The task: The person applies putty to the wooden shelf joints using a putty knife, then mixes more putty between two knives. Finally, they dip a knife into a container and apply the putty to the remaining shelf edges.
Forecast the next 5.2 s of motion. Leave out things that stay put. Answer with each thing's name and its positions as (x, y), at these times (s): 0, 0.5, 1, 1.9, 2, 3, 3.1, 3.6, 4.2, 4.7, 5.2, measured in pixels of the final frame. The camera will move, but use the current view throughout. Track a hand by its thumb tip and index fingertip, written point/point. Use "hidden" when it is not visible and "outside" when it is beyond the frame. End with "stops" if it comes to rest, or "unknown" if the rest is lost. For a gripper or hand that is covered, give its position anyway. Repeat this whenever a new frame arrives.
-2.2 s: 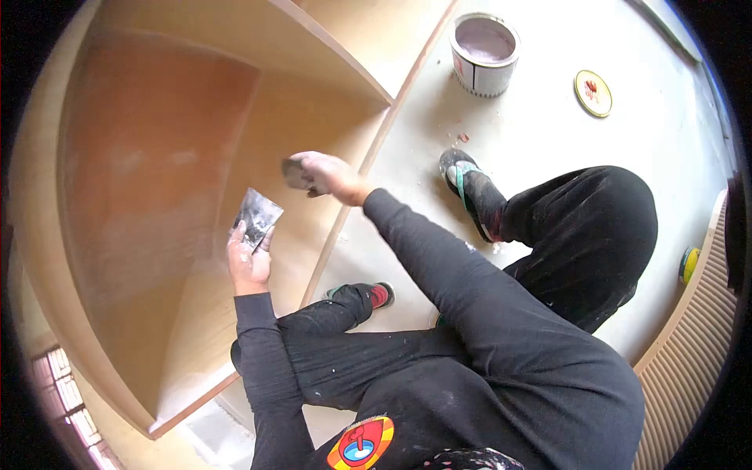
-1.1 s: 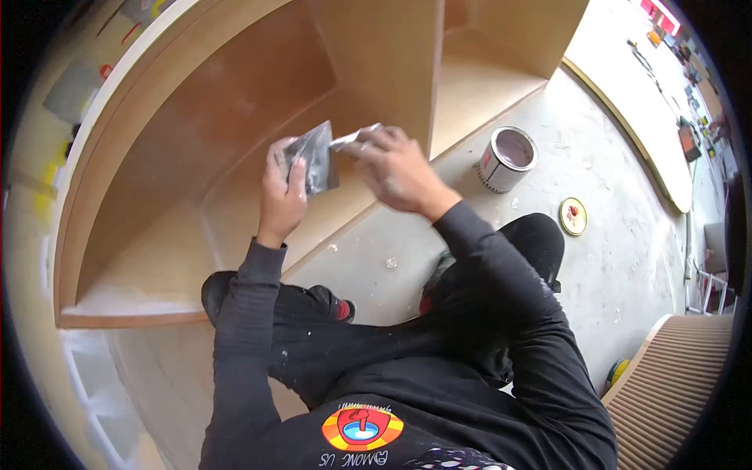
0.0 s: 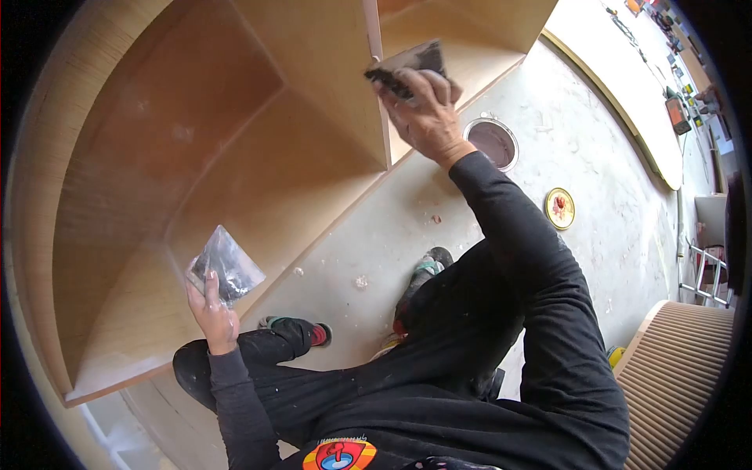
shiny metal putty scraper: (407, 68) (410, 57) (404, 81) (401, 62) (401, 69) (417, 45) (411, 40) (402, 93) (406, 91) (407, 33) (402, 72)
right hand: (392, 111)/(375, 93) (399, 95)/(388, 64) (399, 115)/(392, 86) (396, 96)/(384, 68) (397, 103)/(384, 76) (402, 82)/(392, 53) (398, 79)/(387, 50) (402, 124)/(387, 101) (399, 118)/(397, 94) (402, 68)/(387, 40) (404, 101)/(388, 79)

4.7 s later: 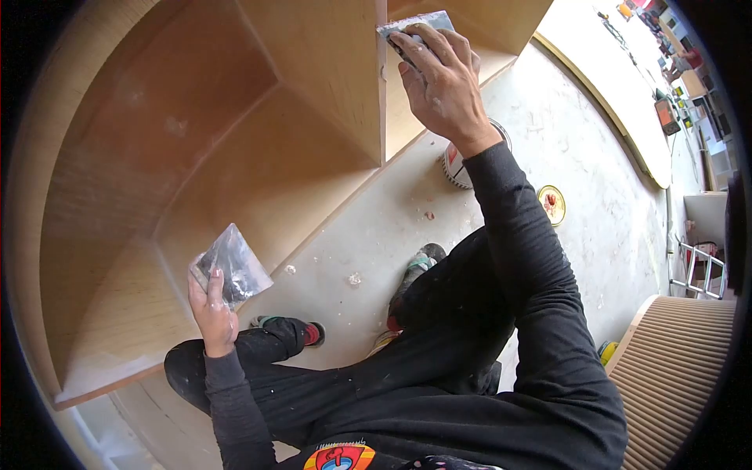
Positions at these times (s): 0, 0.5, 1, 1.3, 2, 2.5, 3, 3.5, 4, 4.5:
wide metal putty scraper: (231, 267) (232, 265) (235, 266) (234, 267) (236, 266) (238, 267) (284, 245) (290, 249) (269, 245) (276, 247)
shiny metal putty scraper: (416, 35) (407, 72) (399, 125) (413, 70) (402, 96) (422, 63) (360, 188) (323, 241) (342, 255) (335, 256)
left hand: (215, 269)/(210, 252) (215, 269)/(210, 251) (217, 269)/(213, 250) (218, 269)/(214, 250) (218, 268)/(214, 249) (220, 268)/(219, 248) (264, 251)/(265, 230) (280, 253)/(273, 241) (262, 252)/(251, 242) (270, 250)/(261, 239)
right hand: (409, 69)/(397, 41) (408, 101)/(393, 79) (404, 133)/(393, 116) (411, 98)/(400, 74) (408, 117)/(396, 99) (446, 68)/(421, 47) (388, 167)/(356, 156) (339, 262)/(320, 240) (351, 283)/(329, 262) (341, 284)/(319, 266)

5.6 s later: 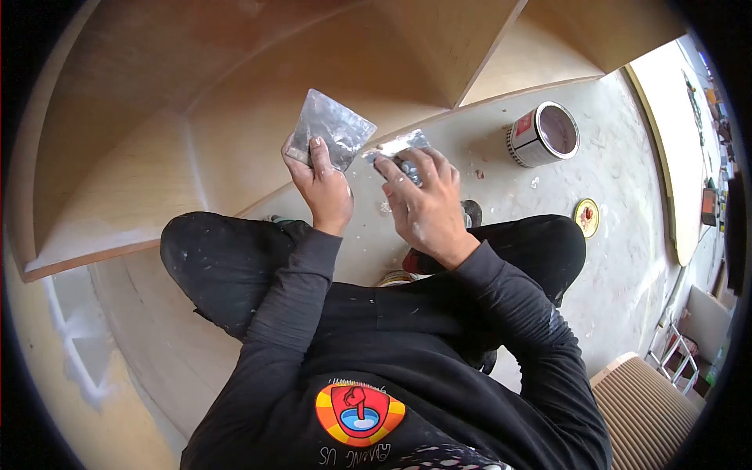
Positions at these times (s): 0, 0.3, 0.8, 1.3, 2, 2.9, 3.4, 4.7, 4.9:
wide metal putty scraper: (329, 132) (343, 135) (384, 152) (340, 153) (371, 154) (390, 153) (371, 141) (366, 133) (367, 140)
shiny metal putty scraper: (401, 157) (405, 152) (445, 112) (341, 209) (438, 125) (433, 148) (450, 125) (445, 139) (419, 175)
left hand: (316, 140)/(306, 130) (333, 142)/(324, 131) (367, 143)/(369, 131) (345, 148)/(367, 160) (349, 133)/(364, 128) (390, 158)/(389, 128) (367, 145)/(366, 128) (358, 130)/(355, 116) (364, 138)/(358, 128)
right hand: (394, 188)/(384, 160) (392, 185)/(382, 158) (447, 131)/(442, 106) (356, 247)/(328, 224) (448, 129)/(445, 122) (436, 130)/(443, 140) (462, 124)/(463, 124) (460, 136)/(454, 125) (425, 178)/(427, 177)

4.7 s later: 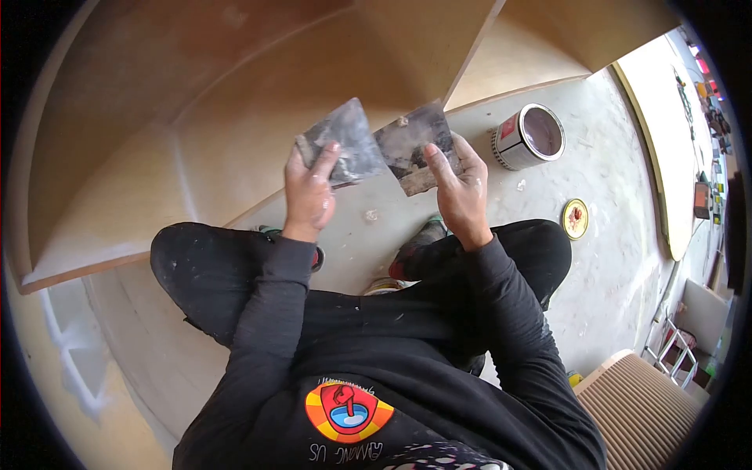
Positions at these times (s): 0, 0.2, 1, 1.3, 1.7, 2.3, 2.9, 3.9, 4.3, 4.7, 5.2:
wide metal putty scraper: (342, 145) (343, 150) (341, 155) (336, 151) (345, 163) (353, 145) (335, 145) (255, 407) (259, 414) (269, 259) (320, 201)
shiny metal putty scraper: (418, 147) (395, 184) (408, 187) (417, 192) (406, 161) (342, 183) (421, 145) (440, 153) (442, 152) (585, 127) (562, 132)
left hand: (333, 142)/(331, 128) (340, 149)/(334, 139) (339, 156)/(329, 146) (334, 148)/(325, 143) (336, 152)/(340, 142) (379, 211)/(380, 176) (329, 140)/(333, 134) (199, 318)/(195, 266) (200, 357)/(195, 321) (251, 265)/(225, 174) (318, 199)/(310, 196)
right hand: (433, 144)/(427, 133) (400, 187)/(404, 185) (411, 182)/(423, 181) (417, 186)/(428, 176) (411, 165)/(419, 155) (370, 214)/(335, 197) (427, 152)/(424, 141) (448, 145)/(455, 132) (448, 148)/(456, 131) (587, 133)/(584, 126) (537, 120)/(535, 122)

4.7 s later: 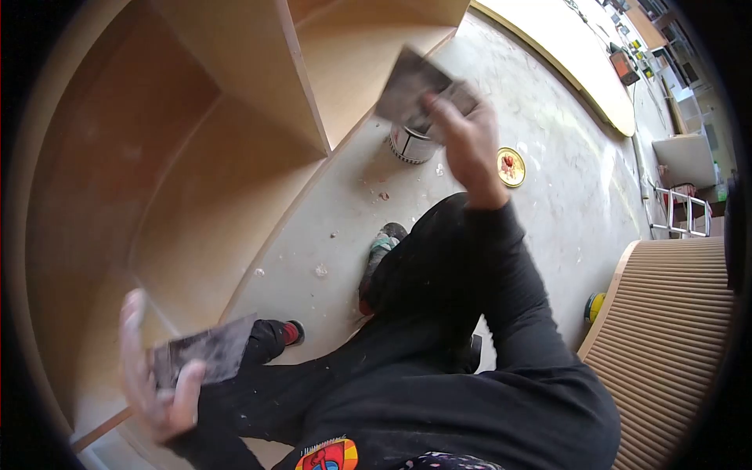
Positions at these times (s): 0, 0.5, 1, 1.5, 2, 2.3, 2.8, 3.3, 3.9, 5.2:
wide metal putty scraper: (202, 355) (258, 286) (257, 258) (394, 126) (404, 130) (403, 137) (322, 182) (285, 218) (281, 221) (259, 189)
shiny metal putty scraper: (421, 94) (429, 106) (433, 111) (450, 111) (431, 134) (433, 139) (511, 172) (510, 171) (517, 175) (317, 163)
left hand: (194, 364)/(148, 311) (254, 286)/(249, 285) (249, 251)/(244, 240) (383, 119)/(388, 111) (399, 125)/(405, 118) (394, 135)/(396, 128) (309, 177)/(311, 162) (272, 214)/(275, 203) (269, 215)/(269, 204) (235, 184)/(241, 164)
right hand: (424, 99)/(421, 94) (414, 105)/(415, 108) (433, 116)/(433, 109) (459, 122)/(450, 104) (437, 161)/(425, 138) (440, 162)/(428, 141) (511, 186)/(510, 172) (512, 178)/(511, 170) (519, 175)/(515, 171) (346, 196)/(304, 183)

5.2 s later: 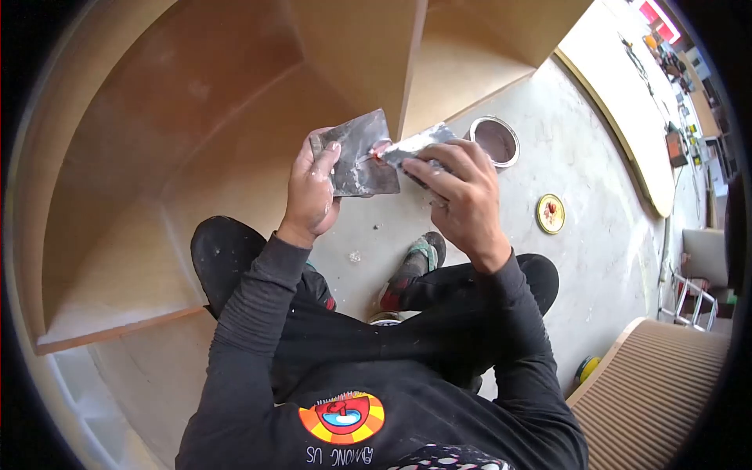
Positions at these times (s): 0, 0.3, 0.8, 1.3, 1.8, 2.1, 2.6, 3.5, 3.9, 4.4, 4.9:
wide metal putty scraper: (356, 155) (333, 148) (331, 158) (320, 154) (326, 162) (328, 162) (322, 153) (326, 161) (335, 153) (335, 162) (326, 159)
shiny metal putty scraper: (421, 150) (405, 155) (396, 152) (400, 146) (380, 161) (389, 150) (358, 183) (376, 170) (370, 175) (369, 175) (382, 160)
left hand: (335, 143)/(346, 126) (315, 141)/(323, 126) (311, 150)/(316, 136) (296, 152)/(301, 134) (304, 157)/(310, 140) (307, 157)/(310, 145) (313, 162)/(314, 145) (305, 156)/(309, 140) (320, 158)/(319, 146) (323, 157)/(334, 145) (309, 154)/(314, 135)
right hand: (434, 188)/(406, 163) (418, 178)/(397, 159) (405, 189)/(381, 161) (408, 177)/(386, 157) (399, 192)/(372, 164) (411, 179)/(387, 149) (381, 216)/(345, 196) (394, 197)/(378, 175) (387, 208)/(361, 184) (387, 203)/(361, 184) (396, 195)/(371, 170)

